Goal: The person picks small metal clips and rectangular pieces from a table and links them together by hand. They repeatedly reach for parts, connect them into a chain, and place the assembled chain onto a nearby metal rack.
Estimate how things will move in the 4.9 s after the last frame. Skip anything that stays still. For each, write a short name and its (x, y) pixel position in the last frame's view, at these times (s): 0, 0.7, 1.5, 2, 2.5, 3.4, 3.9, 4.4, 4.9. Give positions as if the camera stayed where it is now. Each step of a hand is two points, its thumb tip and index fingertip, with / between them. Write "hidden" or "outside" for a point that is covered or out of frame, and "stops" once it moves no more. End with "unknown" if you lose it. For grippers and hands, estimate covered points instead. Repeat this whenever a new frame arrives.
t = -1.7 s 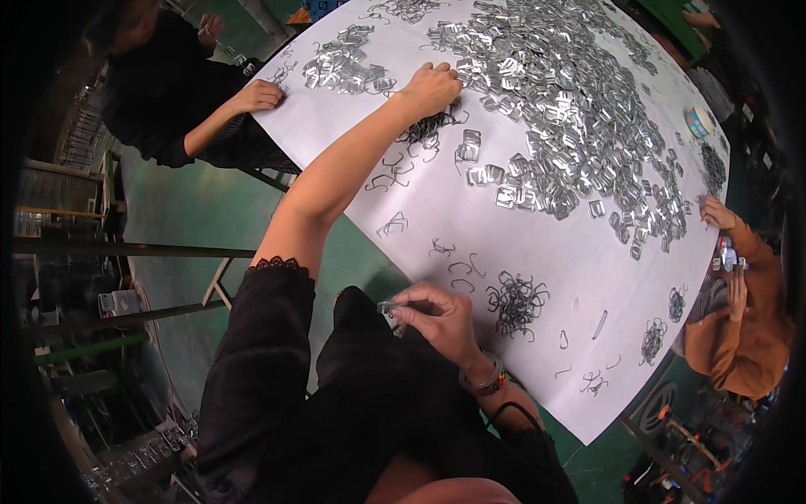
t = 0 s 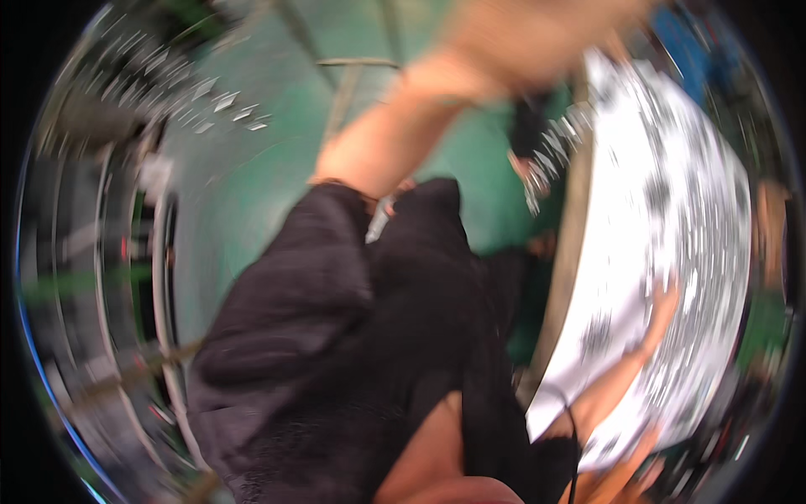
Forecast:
long chain of metal buckles and hooks: hidden (186, 105) (198, 73) (205, 74) (217, 78) stops
short chain of metal buckles and hooks: hidden hidden hidden hidden hidden (615, 347) (618, 283) (612, 281) (608, 269)
right hand: (659, 279)/(673, 270) (687, 216)/(693, 209) (736, 169)/(739, 149) (758, 203)/(759, 184) (763, 292)/(770, 259) (618, 349)/(621, 344) (613, 288)/(618, 285) (609, 288)/(617, 285) (635, 290)/(642, 289)

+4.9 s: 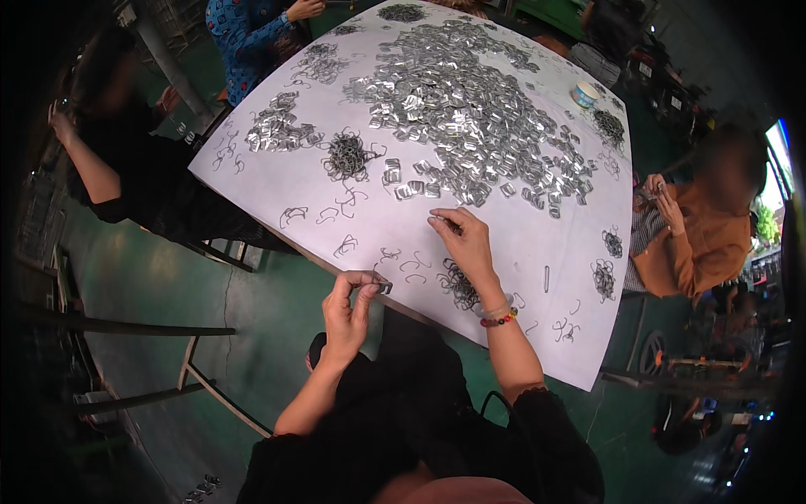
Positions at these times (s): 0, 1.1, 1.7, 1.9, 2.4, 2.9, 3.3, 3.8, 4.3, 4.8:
short chain of metal buckles and hooks: (380, 286) (383, 285) (375, 298) (377, 295) (353, 295) (346, 295) (351, 303) (344, 299) (351, 295) (343, 303)
rectangular metal buckle: (451, 224) (386, 282) hidden hidden hidden hidden hidden hidden hidden hidden
rectangular metal buckle: hidden hidden hidden hidden (394, 199) (385, 221) (352, 281) (345, 294) (357, 284) hidden
left hand: (373, 282)/(371, 281) (337, 221)/(337, 211) (342, 215)/(342, 208) (366, 293)/(360, 284) (346, 294)/(343, 290) (338, 294)/(335, 291) (346, 306)/(341, 296) (325, 207)/(322, 204) (335, 280)/(336, 275) (330, 297)/(328, 293)
right hand: (430, 230)/(434, 217) (389, 286)/(387, 273) (386, 294)/(383, 280) (384, 294)/(383, 279) (392, 208)/(396, 199) (389, 221)/(388, 212) (361, 285)/(357, 268) (356, 298)/(351, 284) (364, 288)/(362, 272) (381, 266)/(377, 262)

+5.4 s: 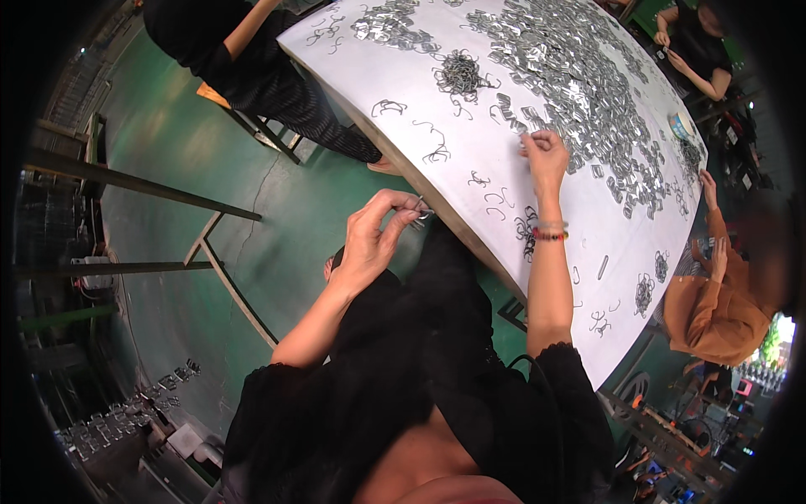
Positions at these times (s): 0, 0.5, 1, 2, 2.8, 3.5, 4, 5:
short chain of metal buckles and hooks: (422, 213) (440, 216) (442, 225) (435, 215) (431, 214) (435, 227) (438, 221) (425, 220)
left hand: (415, 212)/(413, 206) (432, 217)/(431, 201) (457, 112)/(445, 112) (431, 202)/(432, 193) (426, 218)/(423, 208) (462, 95)/(447, 97) (436, 83)/(436, 66) (409, 210)/(410, 208)
right hand: (519, 137)/(527, 138) (457, 203)/(458, 189) (451, 226)/(449, 213) (456, 206)/(453, 194) (449, 199)/(447, 179) (454, 215)/(459, 203) (452, 215)/(459, 202) (547, 117)/(548, 116)

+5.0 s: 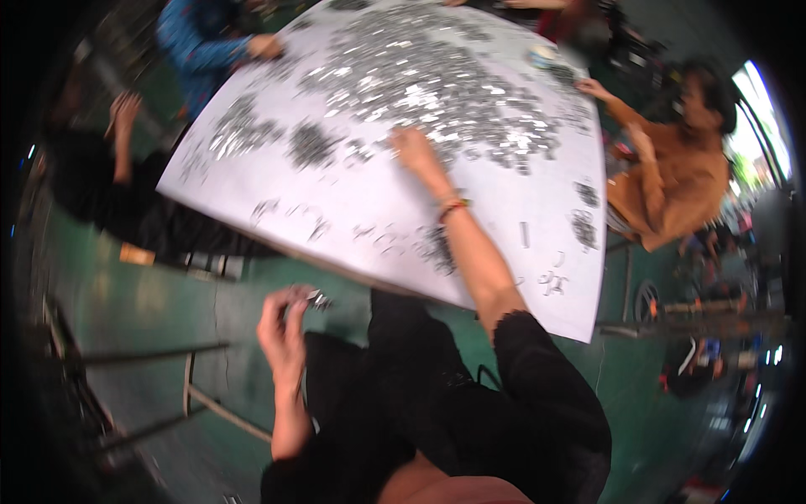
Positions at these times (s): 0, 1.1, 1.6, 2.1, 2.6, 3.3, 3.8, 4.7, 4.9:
short chain of metal buckles and hooks: (317, 300) (317, 302) (329, 299) (338, 292) (318, 297) (321, 300) (322, 290) (333, 297) (335, 304)
rectangular metal buckle: hidden hidden hidden hidden hidden (325, 215) (321, 269) hidden hidden
curved wire hook: hidden hidden (285, 162) (317, 224) (307, 271) hidden hidden hidden hidden
left hand: (301, 299)/(299, 297) (299, 301)/(285, 286) (298, 171)/(293, 170) (312, 241)/(314, 237) (311, 286)/(309, 283) (304, 295)/(304, 293) (322, 298)/(315, 290) (291, 191)/(293, 187) (303, 216)/(303, 213)
right hand: (389, 139)/(392, 136) (323, 296)/(315, 286) (337, 298)/(330, 291) (344, 283)/(339, 273) (336, 271)/(325, 254) (333, 211)/(326, 203) (324, 274)/(317, 260) (340, 293)/(332, 283) (339, 299)/(334, 287)

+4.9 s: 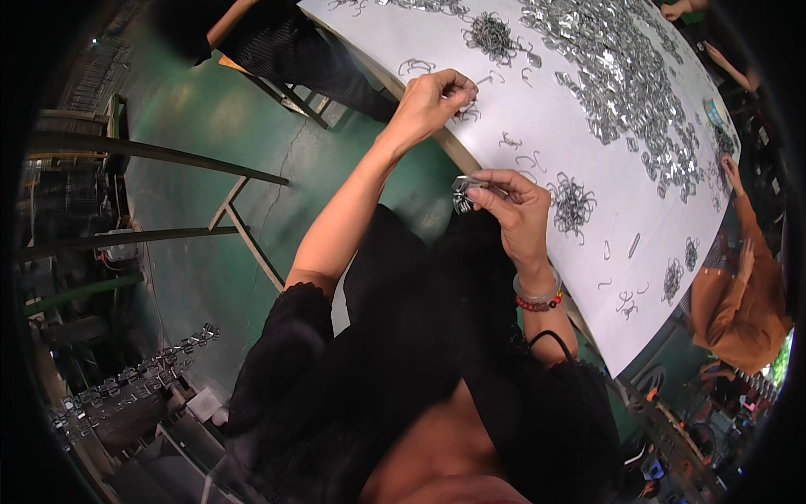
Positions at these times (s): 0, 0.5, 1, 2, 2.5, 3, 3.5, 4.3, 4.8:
short chain of metal buckles and hooks: (463, 194) (441, 217) (457, 199) (461, 196) (449, 199) (453, 174) (457, 177) (462, 166) (465, 165)
rectangular metal buckle: hidden hidden hidden hidden hidden (558, 77) (563, 81) (472, 157) hidden
left hand: (473, 93)/(470, 91) (396, 70)/(393, 67) (419, 55)/(413, 48) (458, 59)/(460, 62) (447, 180)/(445, 174) (433, 166)/(432, 167) (443, 164)/(443, 162) (437, 124)/(433, 101) (432, 24)/(432, 22)
right hand: (471, 192)/(472, 177) (458, 216)/(456, 203) (459, 209)/(457, 197) (468, 202)/(467, 189) (460, 189)/(464, 171) (551, 74)/(558, 75) (571, 84)/(568, 76) (476, 164)/(474, 150) (465, 173)/(458, 161)

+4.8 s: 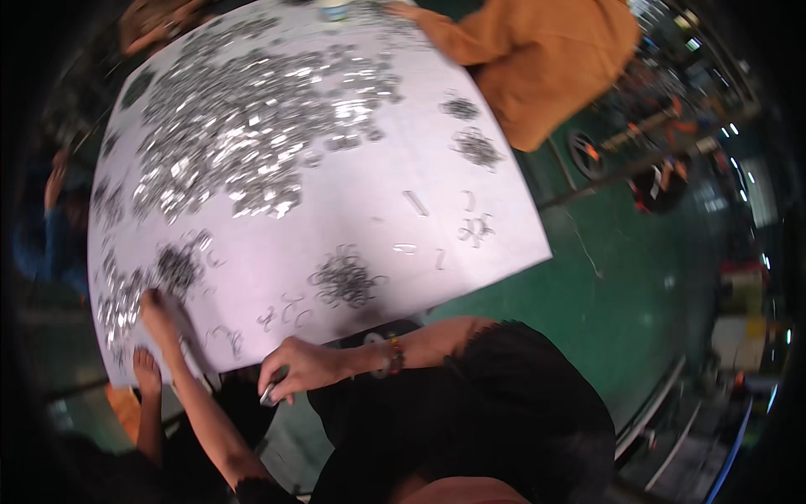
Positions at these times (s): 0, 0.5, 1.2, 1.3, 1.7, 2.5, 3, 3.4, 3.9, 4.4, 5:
short chain of metal buckles and hooks: (271, 392) (249, 389) (295, 407) (291, 403) (290, 394) (276, 398) (275, 391) (282, 383) (278, 400) (271, 398) (285, 404)
rectangular metal buckle: hidden hidden hidden hidden (307, 181) (265, 387) hidden hidden hidden hidden hidden
curved wire hook: hidden hidden hidden hidden hidden hidden hidden (176, 284) (243, 377) (243, 387) (267, 396)
left hand: (157, 291)/(155, 288) (227, 390)/(226, 387) (260, 411)/(256, 414) (273, 404)/(266, 409) (289, 406)/(280, 410) (282, 398)/(271, 402) (191, 317)/(188, 312) (176, 289)/(176, 288) (253, 392)/(246, 383) (250, 402)/(246, 399) (275, 406)/(270, 407)
right hand: (277, 397)/(266, 394) (266, 394)/(257, 388) (277, 369)/(256, 363) (291, 287)/(275, 279) (313, 192)/(297, 174) (270, 389)/(257, 378) (283, 390)/(273, 384) (286, 378)/(278, 373) (268, 379)/(260, 369) (269, 333)/(254, 323) (276, 293)/(264, 288)

